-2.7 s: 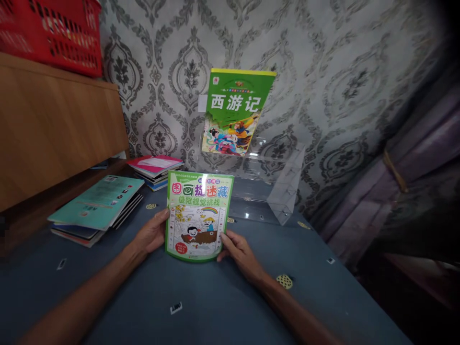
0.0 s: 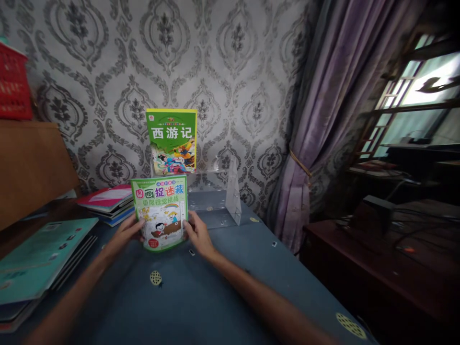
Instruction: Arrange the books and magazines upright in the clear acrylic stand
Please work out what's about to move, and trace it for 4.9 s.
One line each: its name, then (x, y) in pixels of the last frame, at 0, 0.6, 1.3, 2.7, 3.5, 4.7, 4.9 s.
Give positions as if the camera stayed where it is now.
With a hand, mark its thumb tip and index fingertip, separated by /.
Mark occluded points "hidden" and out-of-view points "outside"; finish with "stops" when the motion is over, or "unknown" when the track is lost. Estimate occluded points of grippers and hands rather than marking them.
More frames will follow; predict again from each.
green-bordered picture puzzle book: (161, 213) (179, 143) (174, 155) (174, 164) stops
left hand: (148, 220)/(152, 212) (166, 156)/(166, 149) (162, 162)/(163, 162) (156, 166)/(152, 161) (156, 168)/(154, 164) (155, 169)/(152, 165) (155, 173)/(152, 165)
right hand: (182, 221)/(180, 214) (198, 157)/(199, 147) (192, 169)/(191, 165) (194, 173)/(194, 172) stops

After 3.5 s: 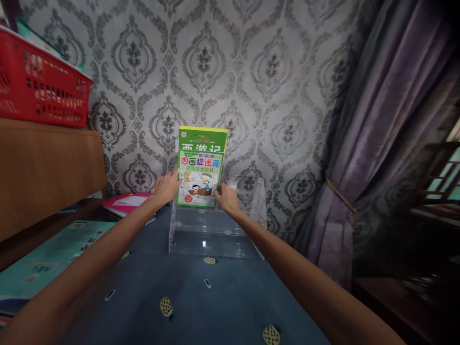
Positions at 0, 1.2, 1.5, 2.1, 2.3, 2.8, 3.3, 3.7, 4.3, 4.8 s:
white and teal Journey to the West book: (52, 257) (52, 257) (52, 257) (52, 257) (52, 257) (41, 261) (50, 309) (88, 337) (82, 340) outside
left hand: (180, 181)/(179, 177) (178, 183)/(176, 178) (178, 186)/(176, 178) (171, 201)/(167, 183) (140, 231)/(140, 212) (87, 262)/(84, 250) (64, 341)/(104, 296) outside/(113, 335) (90, 322)/(103, 302) (13, 274)/(27, 257)
right hand: (217, 191)/(216, 191) (215, 190)/(216, 191) (215, 191)/(216, 193) (215, 195)/(216, 196) (216, 199)/(219, 191) (173, 267)/(166, 268) (143, 309)/(131, 278) (155, 308)/(151, 285) (134, 290)/(132, 300) (131, 300)/(138, 296)

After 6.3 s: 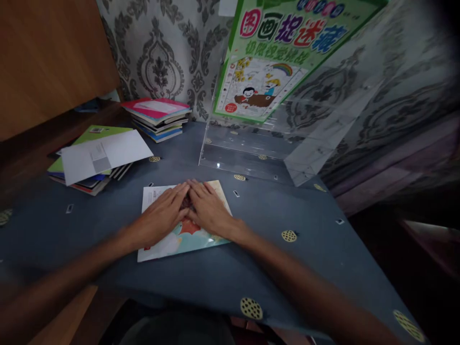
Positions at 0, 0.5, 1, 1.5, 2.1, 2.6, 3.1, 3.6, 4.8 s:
white and teal Journey to the West book: (185, 218) (193, 221) (184, 234) (187, 235) (181, 230) (183, 230) (186, 229) (180, 231) (184, 227)
left hand: (185, 208)/(190, 188) (154, 253)/(164, 210) (161, 207)/(165, 196) (158, 206)/(154, 184) (160, 195)/(168, 177) (198, 219)/(210, 197) (179, 264)/(212, 260) (172, 218)/(180, 193) (162, 193)/(160, 183)
right hand: (182, 205)/(183, 186) (208, 203)/(213, 190) (191, 222)/(190, 224) (180, 194)/(182, 177) (198, 190)/(196, 183) (202, 182)/(196, 184) (200, 186)/(196, 183) (143, 267)/(153, 238) (192, 235)/(195, 207)

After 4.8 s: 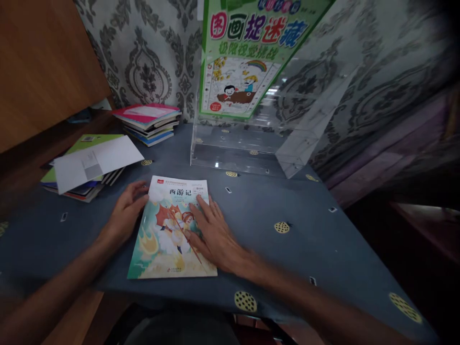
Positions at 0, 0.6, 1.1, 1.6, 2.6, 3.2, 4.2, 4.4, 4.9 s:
white and teal Journey to the West book: (175, 225) (186, 212) (186, 210) (187, 209) (187, 219) (194, 219) (191, 200) (189, 182) (189, 223)
left hand: (153, 194)/(152, 184) (167, 175)/(177, 175) (163, 172)/(173, 170) (166, 174)/(166, 169) (216, 211)/(207, 190) (214, 210)/(210, 189) (168, 163)/(182, 168) (163, 152)/(171, 149) (158, 236)/(176, 232)
right hand: (185, 233)/(187, 206) (208, 199)/(219, 174) (213, 192)/(199, 195) (214, 189)/(197, 192) (211, 208)/(202, 181) (224, 193)/(203, 183) (218, 191)/(207, 185) (219, 181)/(207, 170) (220, 218)/(204, 214)

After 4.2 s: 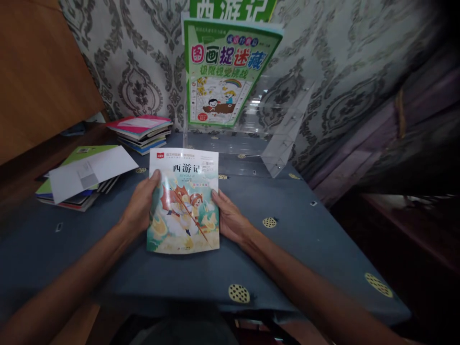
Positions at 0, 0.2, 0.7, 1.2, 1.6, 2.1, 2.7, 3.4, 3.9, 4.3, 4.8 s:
white and teal Journey to the West book: (184, 201) (181, 184) (183, 223) (184, 227) (181, 223) (181, 224) (182, 222) (179, 163) (184, 168) (185, 167) (199, 148)
left hand: (161, 168)/(174, 172) (156, 157)/(164, 155) (154, 236)/(171, 232) (153, 242)/(172, 238) (153, 240)/(172, 238) (153, 243)/(168, 232) (153, 233)/(167, 226) (145, 133)/(158, 141) (158, 150)/(166, 158) (166, 163)/(170, 163) (181, 141)/(178, 139)
right hand: (207, 191)/(199, 187) (206, 181)/(196, 172) (211, 217)/(197, 214) (154, 210)/(149, 196) (194, 204)/(195, 188) (145, 280)/(138, 245) (211, 257)/(201, 225) (196, 158)/(192, 154) (204, 169)/(196, 162) (206, 175)/(198, 172) (220, 154)/(213, 152)

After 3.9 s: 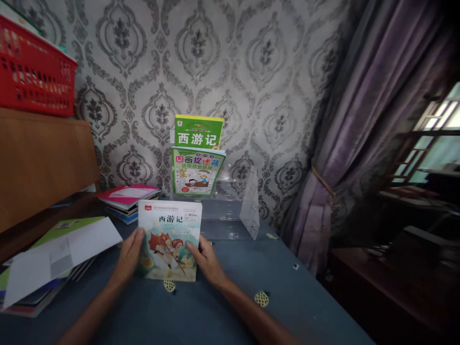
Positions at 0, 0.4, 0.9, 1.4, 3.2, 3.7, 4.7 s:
white and teal Journey to the West book: (170, 240) (171, 238) (183, 219) (195, 201) (196, 170) stops
left hand: (147, 225)/(153, 229) (153, 237)/(156, 234) (168, 215)/(165, 210) (179, 192)/(173, 195) (177, 167)/(178, 168) stops
right hand: (187, 241)/(180, 233) (190, 246)/(182, 242) (200, 225)/(195, 221) (213, 199)/(208, 201) (213, 172)/(212, 174) (214, 173)/(216, 170) (212, 173)/(213, 175)

